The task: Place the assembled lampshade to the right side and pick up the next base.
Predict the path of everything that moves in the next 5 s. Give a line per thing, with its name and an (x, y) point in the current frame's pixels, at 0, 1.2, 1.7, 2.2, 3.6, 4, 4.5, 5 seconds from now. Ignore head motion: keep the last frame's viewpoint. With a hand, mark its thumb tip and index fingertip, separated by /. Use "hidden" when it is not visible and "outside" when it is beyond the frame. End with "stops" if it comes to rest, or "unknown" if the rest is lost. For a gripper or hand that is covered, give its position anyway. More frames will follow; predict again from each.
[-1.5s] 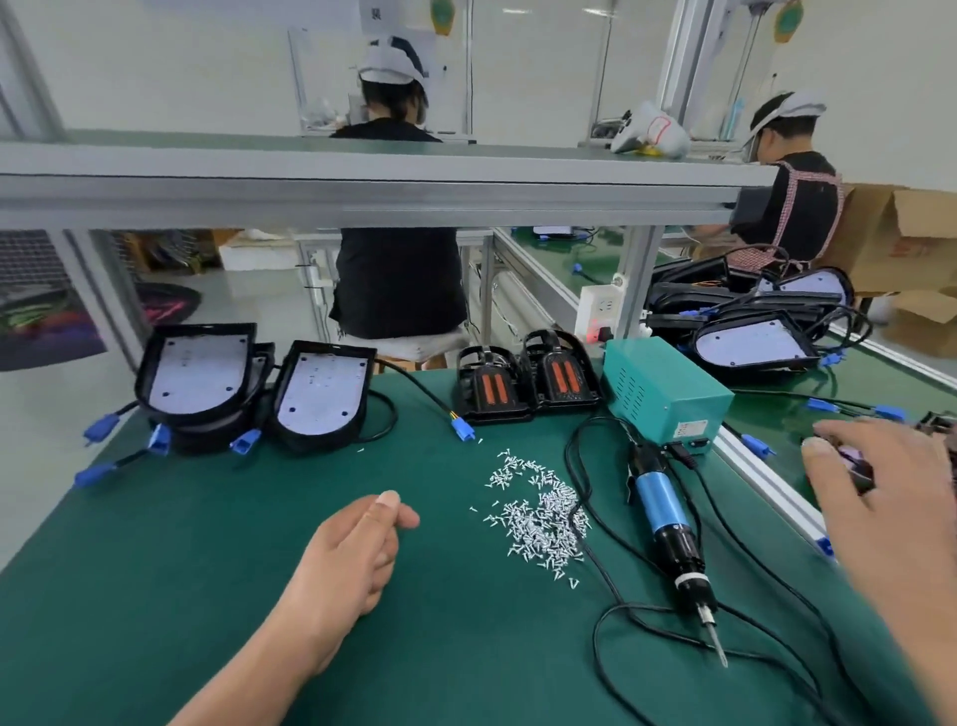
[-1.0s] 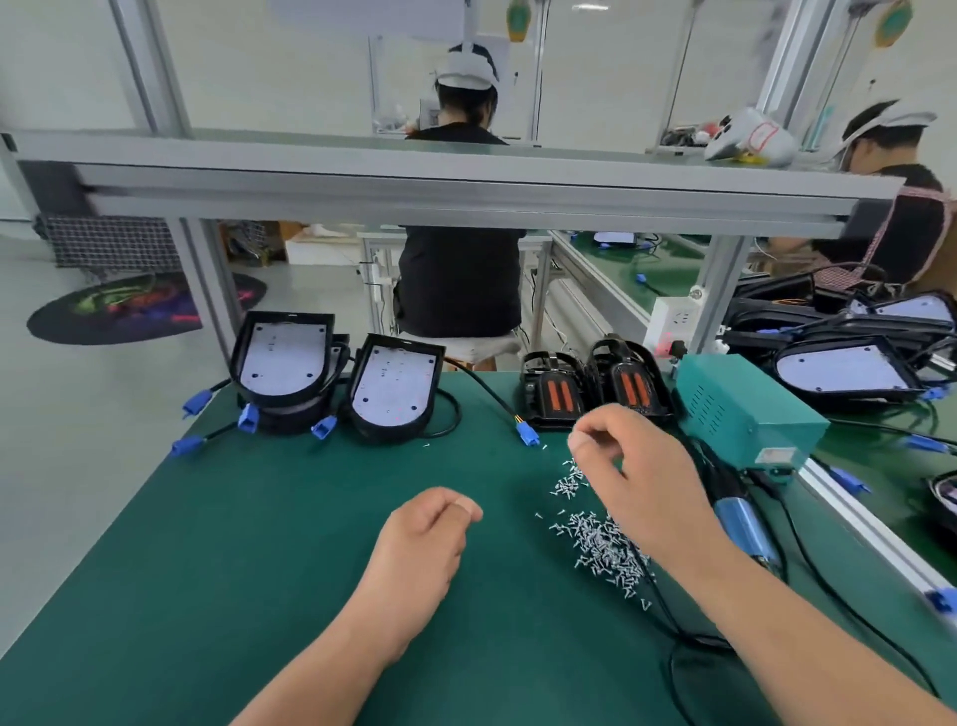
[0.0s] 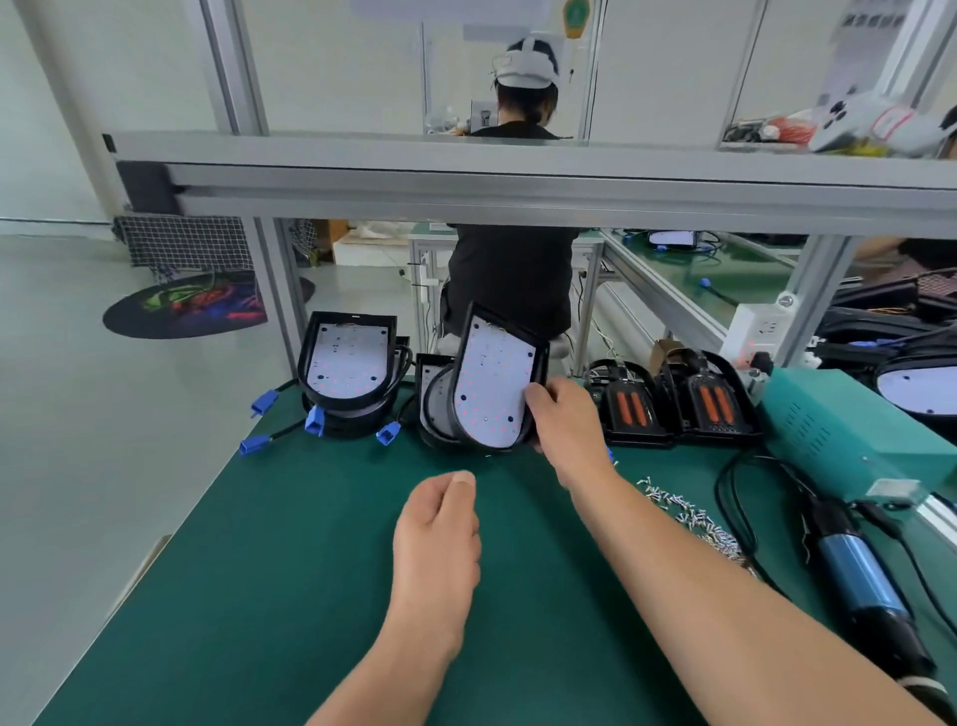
black lamp base with white LED board and cable: (495, 380) (584, 628) (606, 625) (641, 717) (631, 718) outside outside outside
black lamp cover with two orange strips: (710, 400) (710, 400) (710, 400) (710, 400) (705, 428) (633, 692) (639, 721) outside
left hand: (468, 477)/(470, 499) (525, 548)/(464, 575) (530, 542)/(479, 576) (569, 615)/(555, 610) (537, 604)/(539, 625) (523, 547)/(522, 594) (563, 624)/(558, 633) (558, 643)/(554, 637)
right hand: (534, 394)/(546, 410) (602, 480)/(580, 479) (644, 527)/(618, 514) (666, 608)/(644, 604) (730, 462)/(707, 404) outside/(602, 640) outside/(631, 693) outside/(617, 695)

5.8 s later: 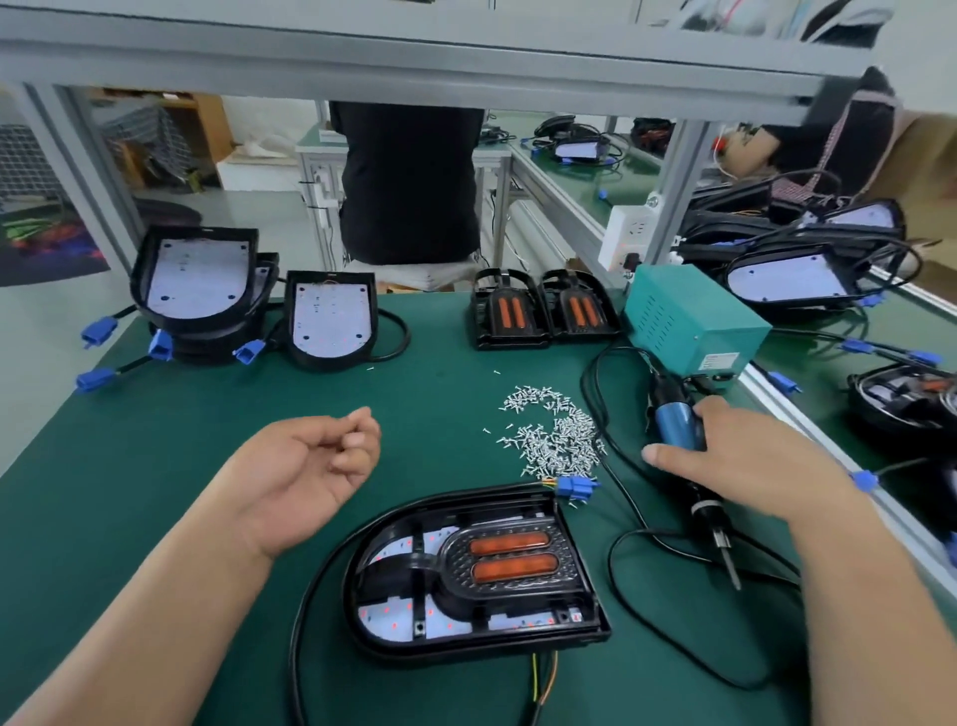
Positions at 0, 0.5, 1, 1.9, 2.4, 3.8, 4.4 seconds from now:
blue and black electric screwdriver: (679, 431) (679, 425) (699, 347) (661, 339) (611, 347) (608, 371) (619, 367)
left hand: (360, 436)/(369, 415) (372, 412)/(379, 420) (395, 426)/(400, 429) (420, 451)/(435, 441) (436, 447)/(444, 453) (434, 438)/(446, 438) (440, 450)/(443, 440)
right hand: (644, 449)/(701, 440) (662, 447)/(697, 450) (684, 344)/(666, 355) (677, 297)/(653, 311) (629, 303)/(611, 304) (622, 315)/(614, 328) (630, 316)/(622, 322)

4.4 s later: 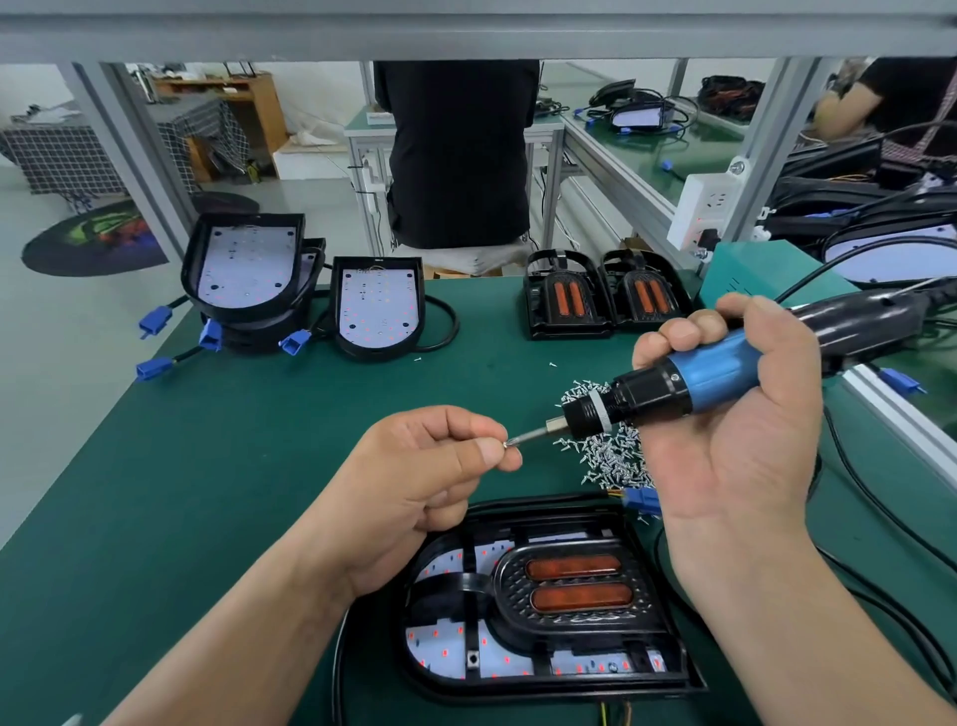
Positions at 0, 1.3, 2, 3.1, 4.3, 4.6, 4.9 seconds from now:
blue and black electric screwdriver: (719, 370) (723, 369) (779, 367) (729, 385) (716, 366) (677, 349) (662, 353)
small silver screw: (504, 445) (509, 443) (606, 521) (605, 532) hidden hidden hidden
left hand: (495, 457)/(499, 446) (482, 433)/(500, 426) (511, 527)/(493, 523) (512, 524)/(487, 529) (437, 461)/(467, 449) (454, 425)/(465, 445) (465, 445)/(492, 449)
right hand: (731, 305)/(720, 312) (741, 304)/(717, 315) (778, 304)/(754, 313) (728, 318)/(668, 311) (721, 302)/(700, 309) (677, 284)/(668, 298) (664, 291)/(655, 305)

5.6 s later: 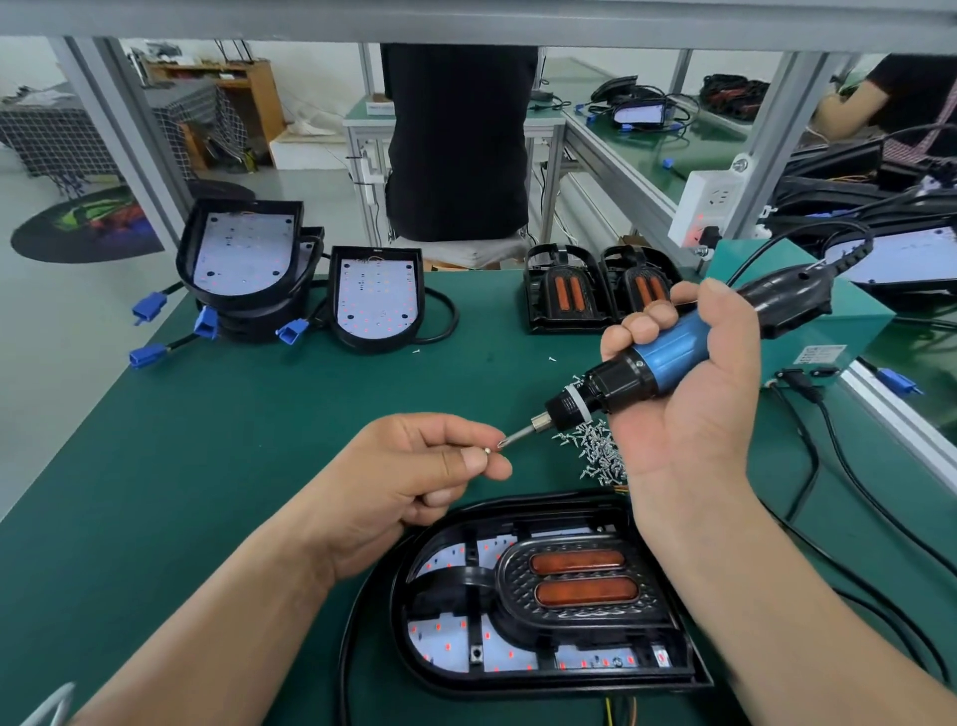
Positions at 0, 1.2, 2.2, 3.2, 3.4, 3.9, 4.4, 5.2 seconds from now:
black lamp base with white LED board and cable: (544, 599) (544, 599) (544, 599) (544, 611) (543, 613) (542, 603) (527, 649) (539, 561)
blue and black electric screwdriver: (676, 350) (663, 352) (656, 357) (593, 388) (581, 396) (536, 398) (559, 399) (692, 352)
small silver screw: (489, 451) (492, 449) (482, 470) (471, 554) (463, 561) hidden hidden hidden
left hand: (479, 467)/(500, 450) (487, 460)/(492, 478) (448, 468)/(469, 480) (466, 520)/(439, 537) (465, 522)/(442, 537) (461, 518)/(434, 541) (467, 525)/(441, 547) (406, 416)/(417, 396)
right hand: (685, 287)/(673, 301) (673, 285)/(667, 300) (670, 290)/(651, 312) (569, 331)/(566, 326) (543, 343)/(540, 327) (488, 367)/(491, 358) (533, 382)/(491, 332) (701, 299)/(680, 287)

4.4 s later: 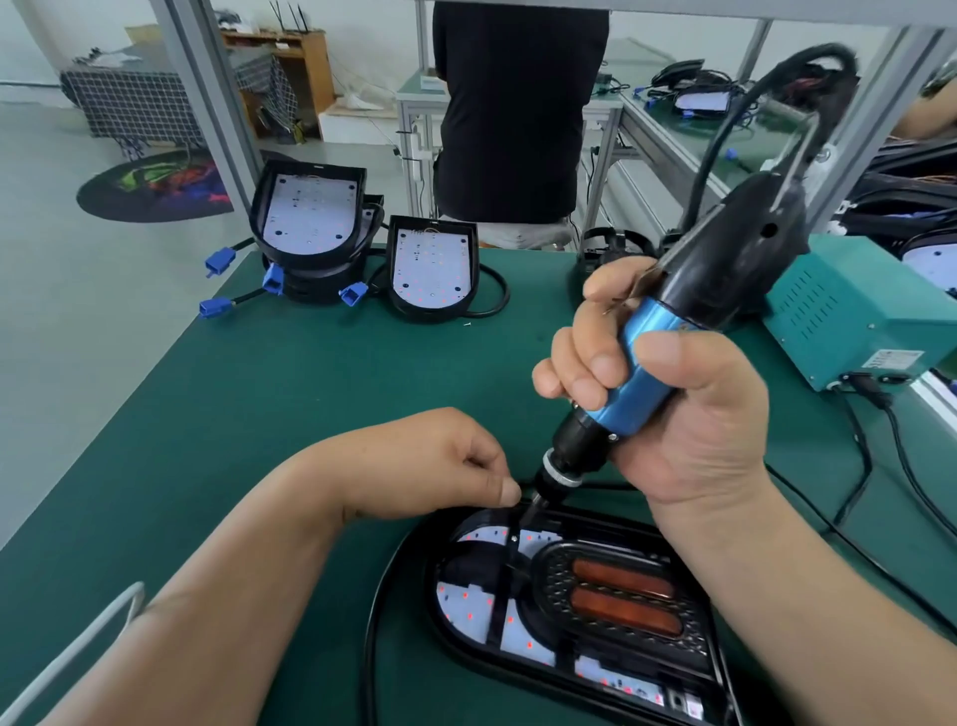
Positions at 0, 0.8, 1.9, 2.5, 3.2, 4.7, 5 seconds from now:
black lamp base with white LED board and cable: (580, 611) (600, 528) stops
blue and black electric screwdriver: (643, 368) (771, 339) (750, 298) (748, 315) (712, 308) (724, 322) (746, 320)
left hand: (516, 493)/(489, 511) (462, 383)/(473, 364) (502, 399)/(515, 402) (518, 403)/(523, 407) (520, 419)/(531, 410) (524, 399)/(539, 398) (501, 375)/(525, 410)
right hand: (623, 347)/(574, 298) (787, 284)/(766, 270) (764, 237)/(754, 234) (772, 252)/(757, 251) (750, 225)/(716, 249) (790, 245)/(733, 274) (804, 243)/(747, 274)

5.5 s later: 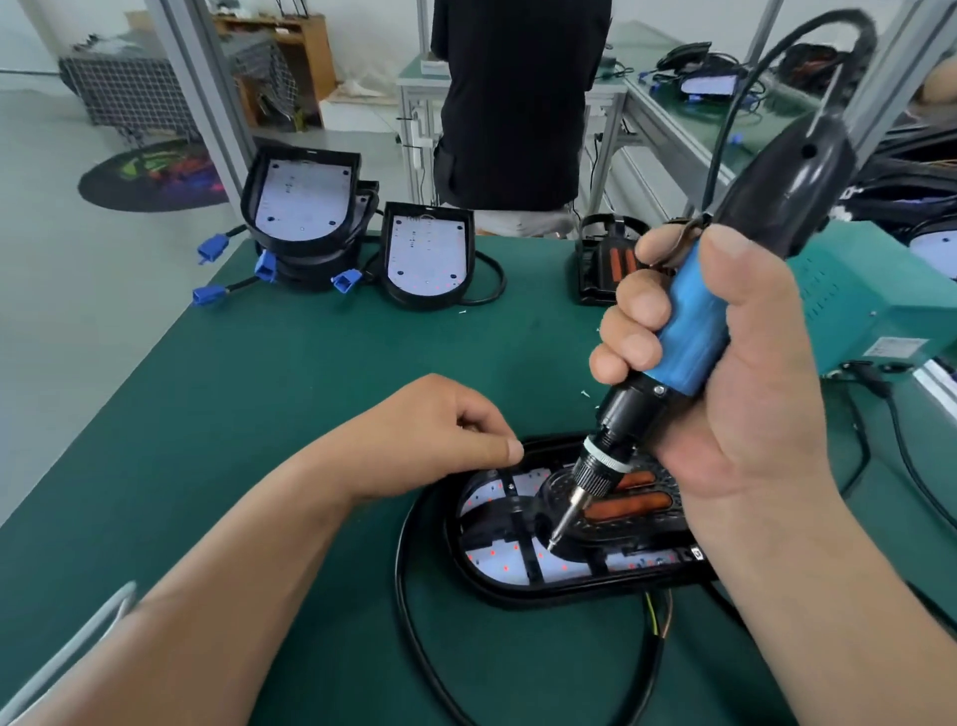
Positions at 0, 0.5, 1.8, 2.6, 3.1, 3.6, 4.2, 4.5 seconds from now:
blue and black electric screwdriver: (694, 326) (660, 350) (719, 331) (742, 324) (730, 329) (712, 326) (706, 327) (716, 327)
small silver screw: (549, 548) (538, 561) (536, 578) stops
left hand: (520, 452)/(511, 459) (520, 453)/(514, 460) (473, 421)/(508, 411) (503, 415)/(523, 407) (511, 417)/(523, 410) (511, 418)/(523, 408) (518, 415)/(533, 407) (501, 386)/(525, 402)
right hand: (689, 243)/(643, 260) (641, 273)/(605, 285) (742, 255)/(698, 256) (784, 247)/(751, 272) (770, 251)/(742, 277) (752, 245)/(724, 277) (759, 245)/(715, 277) (777, 244)/(721, 280)

